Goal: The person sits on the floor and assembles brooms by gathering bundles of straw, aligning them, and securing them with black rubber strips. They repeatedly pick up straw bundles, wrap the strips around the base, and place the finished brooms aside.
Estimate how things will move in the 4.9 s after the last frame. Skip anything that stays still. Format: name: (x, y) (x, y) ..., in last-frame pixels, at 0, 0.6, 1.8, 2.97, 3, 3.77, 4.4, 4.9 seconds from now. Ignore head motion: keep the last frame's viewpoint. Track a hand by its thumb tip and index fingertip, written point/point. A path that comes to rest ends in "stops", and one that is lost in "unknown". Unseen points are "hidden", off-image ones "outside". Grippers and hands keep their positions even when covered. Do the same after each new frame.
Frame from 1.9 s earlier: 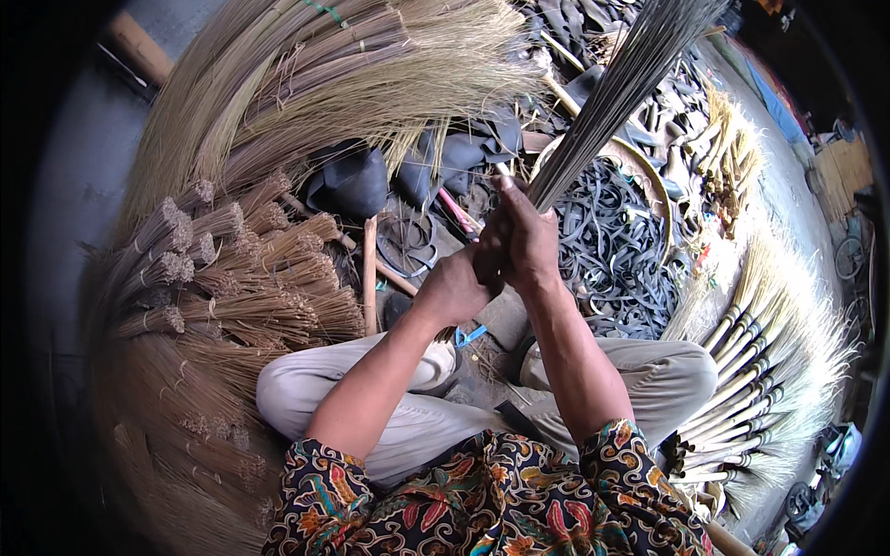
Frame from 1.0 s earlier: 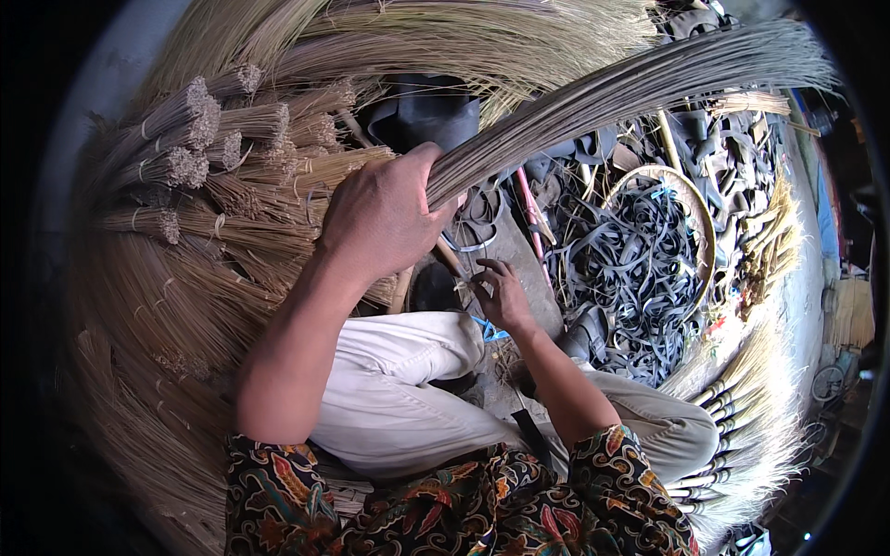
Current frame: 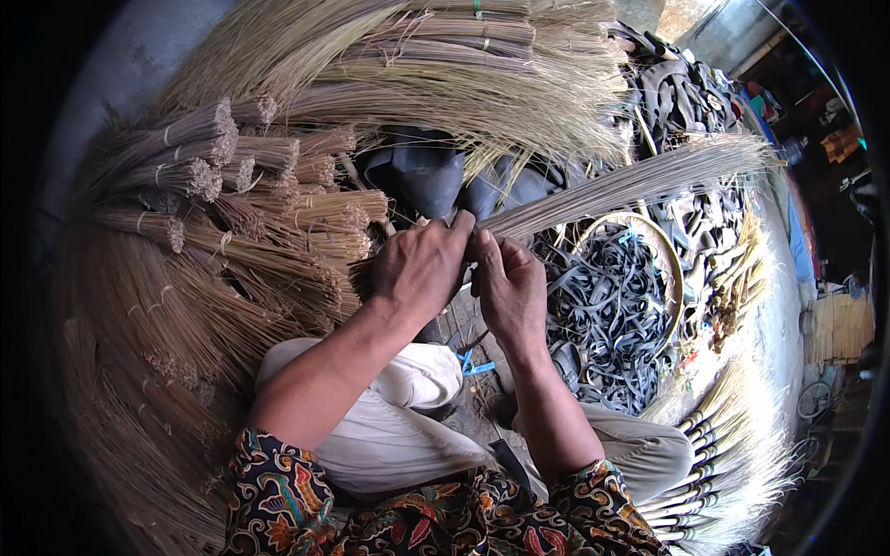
dark straw bundle: (563, 207) (606, 283) (555, 181) (596, 215) (596, 215) (672, 262) (622, 229) (561, 145)
black rubber strip: (470, 257) (500, 323) (473, 252) (501, 262) (502, 262) (513, 303) (503, 263) (491, 233)
left hand: (455, 248)/(460, 209) (508, 371)/(496, 354) (462, 258)/(455, 226) (502, 280)/(480, 258) (500, 276)/(477, 257) (538, 334)/(532, 317) (506, 285)/(495, 261) (500, 234)/(492, 231)
right hand: (482, 243)/(468, 261) (505, 295)/(503, 284) (493, 295)/(492, 300) (529, 279)/(522, 302) (528, 285)/(520, 307) (536, 294)/(534, 280) (526, 276)/(536, 261) (504, 273)/(520, 263)

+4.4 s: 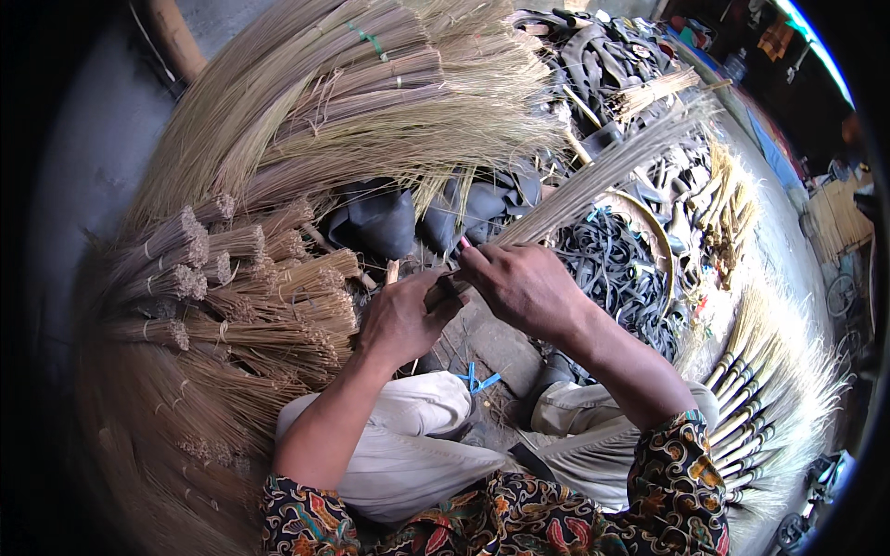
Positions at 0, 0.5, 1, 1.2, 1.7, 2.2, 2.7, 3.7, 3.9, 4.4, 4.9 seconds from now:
dark straw bundle: (553, 211) (468, 158) (458, 145) (471, 168) (384, 149) (397, 164) (442, 185) hidden hidden hidden hidden
black rubber strip: (452, 282) (430, 259) (424, 246) (430, 252) (446, 296) (490, 335) hidden hidden hidden hidden hidden
dark straw bundle: hidden (704, 354) (704, 354) (704, 354) (704, 354) (704, 354) (704, 354) (704, 354) (704, 354) (664, 435) (660, 441)
left hand: (463, 300)/(448, 282) (438, 258)/(436, 256) (429, 244)/(433, 246) (442, 256)/(439, 259) (451, 221)/(447, 211) (489, 186)/(468, 227) (511, 278)/(509, 291) (331, 232)/(330, 241) (305, 241)/(301, 250) (322, 249)/(308, 258) (328, 259)/(315, 269)
right hand: (475, 287)/(479, 271) (452, 290)/(465, 277) (440, 270)/(455, 252) (454, 261)/(466, 245) (423, 333)/(440, 317) (459, 361)/(462, 332) (575, 304)/(571, 293) (777, 302)/(771, 301) (687, 409)/(681, 418) (596, 434)/(615, 449) (605, 437)/(601, 442)

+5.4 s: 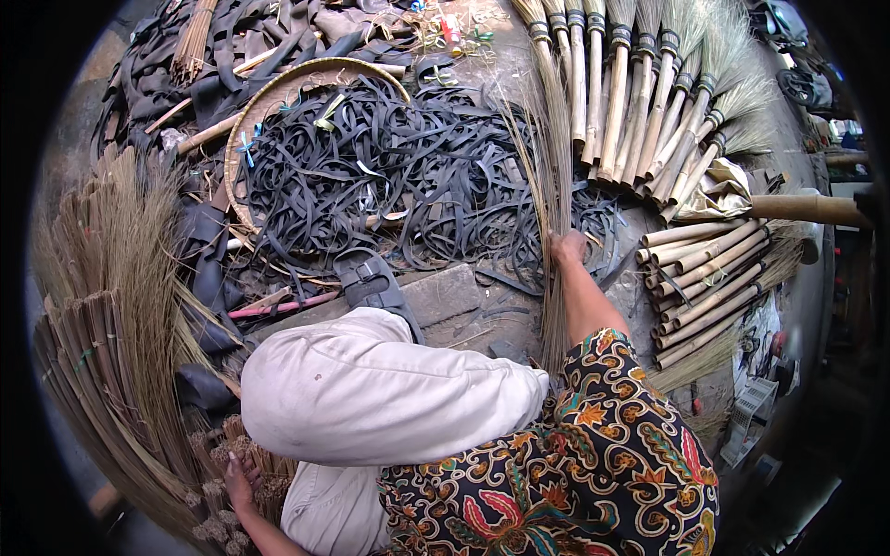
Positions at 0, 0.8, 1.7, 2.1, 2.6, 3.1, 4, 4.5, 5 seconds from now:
dark straw bundle: (555, 202) (560, 184) (301, 55) (151, 275) (173, 298) (158, 260) (168, 285) (172, 251) (166, 315)
left hand: (229, 453)/(240, 454) (224, 443)/(236, 444) (204, 377)/(132, 289) (265, 348)/(250, 339) (280, 335)/(266, 324) (319, 333)/(317, 333) (290, 330)/(278, 321) (322, 329)/(320, 329) (299, 350)/(300, 352)

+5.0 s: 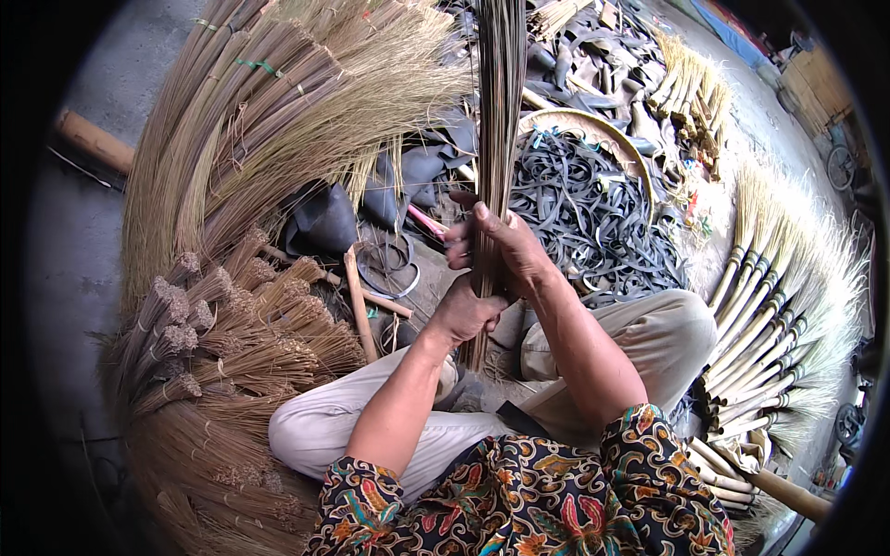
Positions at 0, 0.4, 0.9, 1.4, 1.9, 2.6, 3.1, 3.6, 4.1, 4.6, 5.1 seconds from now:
dark straw bundle: (496, 160) (499, 131) (363, 148) (274, 191) (302, 184) (368, 146) (364, 156) (431, 170) (434, 173) (387, 148) (428, 158)
black rubber strip: hidden hidden (367, 262) (406, 259) (408, 268) (312, 244) (343, 265) (381, 292) (359, 272) (363, 263) (378, 264)
left hand: (513, 296)/(508, 298) (496, 303)/(491, 300) (342, 257)/(330, 252) (281, 262)/(274, 257) (294, 260)/(286, 258) (316, 273)/(276, 230) (330, 272)/(319, 254) (391, 320)/(388, 309) (366, 284)/(359, 279) (354, 277)/(334, 258) (384, 292)/(367, 264)
right hand: (470, 202)/(475, 223) (453, 217)/(463, 234) (380, 178)/(359, 193) (413, 261)/(428, 264) (423, 258)/(422, 259) (317, 252)/(326, 278) (363, 282)/(373, 299) (377, 273)/(374, 263) (331, 262)/(347, 271) (378, 285)/(384, 298) (375, 268)/(374, 272)

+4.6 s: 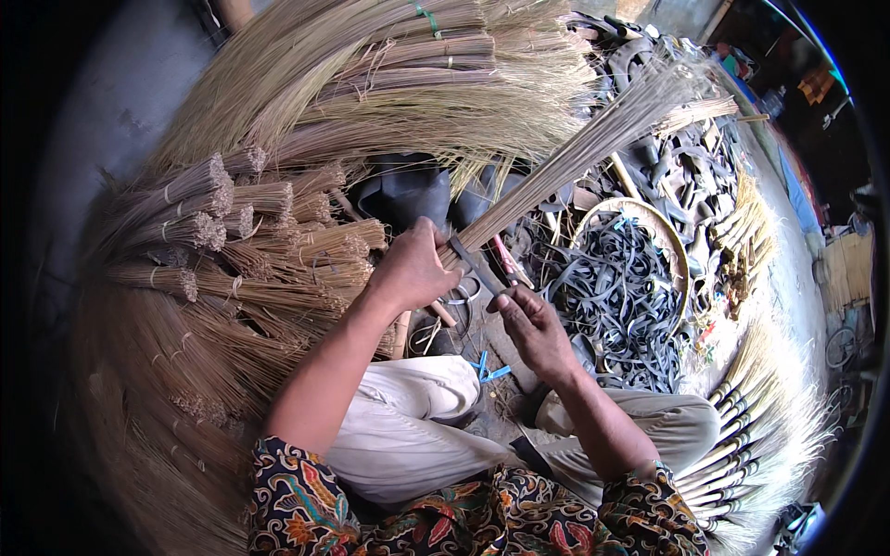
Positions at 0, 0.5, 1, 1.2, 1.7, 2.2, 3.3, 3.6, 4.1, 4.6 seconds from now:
dark straw bundle: (549, 177) (589, 210) (555, 178) (580, 182) (604, 227) (585, 217) (536, 156) (502, 140) (465, 143) (506, 147)
black rubber strip: (474, 265) (493, 274) (475, 268) (488, 276) (495, 271) (480, 269) (485, 236) (490, 239) (502, 317) hidden
left hand: (455, 272)/(440, 244) (491, 304)/(480, 269) (474, 256)/(449, 250) (490, 268)/(479, 286) (508, 291)/(492, 270) (493, 279)/(482, 262) (493, 242)/(486, 249) (519, 246)/(507, 214) (529, 167)/(535, 192) (556, 248)/(535, 262)
right hand: (494, 296)/(485, 309) (502, 280)/(488, 280) (515, 317)/(511, 337) (523, 319)/(517, 322) (527, 290)/(523, 253) (514, 280)/(513, 264) (508, 254)/(518, 234) (472, 301)/(482, 258) (470, 381)/(483, 382) (631, 298)/(620, 281)

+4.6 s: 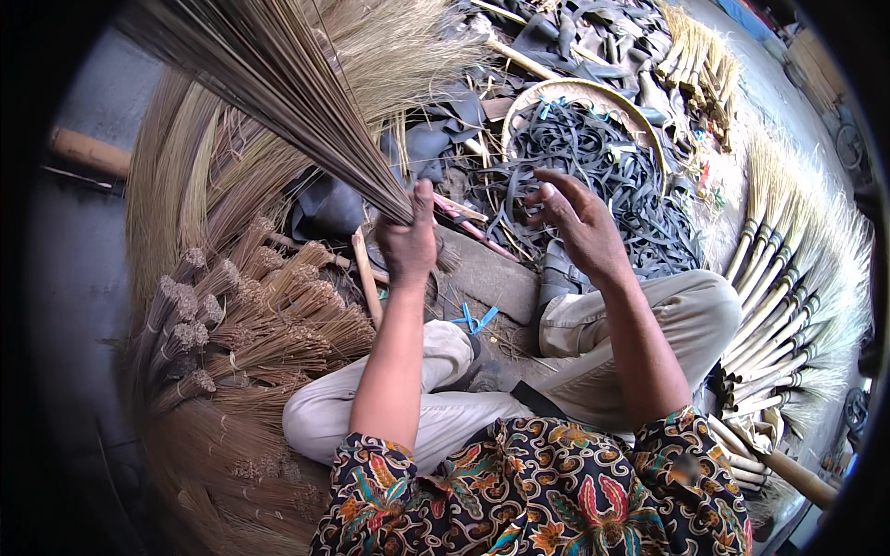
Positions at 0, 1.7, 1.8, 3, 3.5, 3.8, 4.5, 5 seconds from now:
tied greenish straw bundle: hidden hidden hidden (174, 166) (174, 166) (181, 152) (248, 178) (230, 245)
left hand: (431, 186)/(426, 209) (266, 248)/(277, 241) (257, 238)/(270, 229) (259, 211)/(261, 211) (206, 127)/(189, 128) (190, 138)/(169, 134) (215, 196)/(208, 169) (229, 231)/(248, 243)
right hand: (539, 191)/(531, 177) (740, 159)/(734, 158) (712, 165)/(708, 164) (486, 191)/(489, 178) (589, 161)/(588, 147) (609, 174)/(615, 168) (337, 152)/(300, 108) (318, 242)/(332, 231)

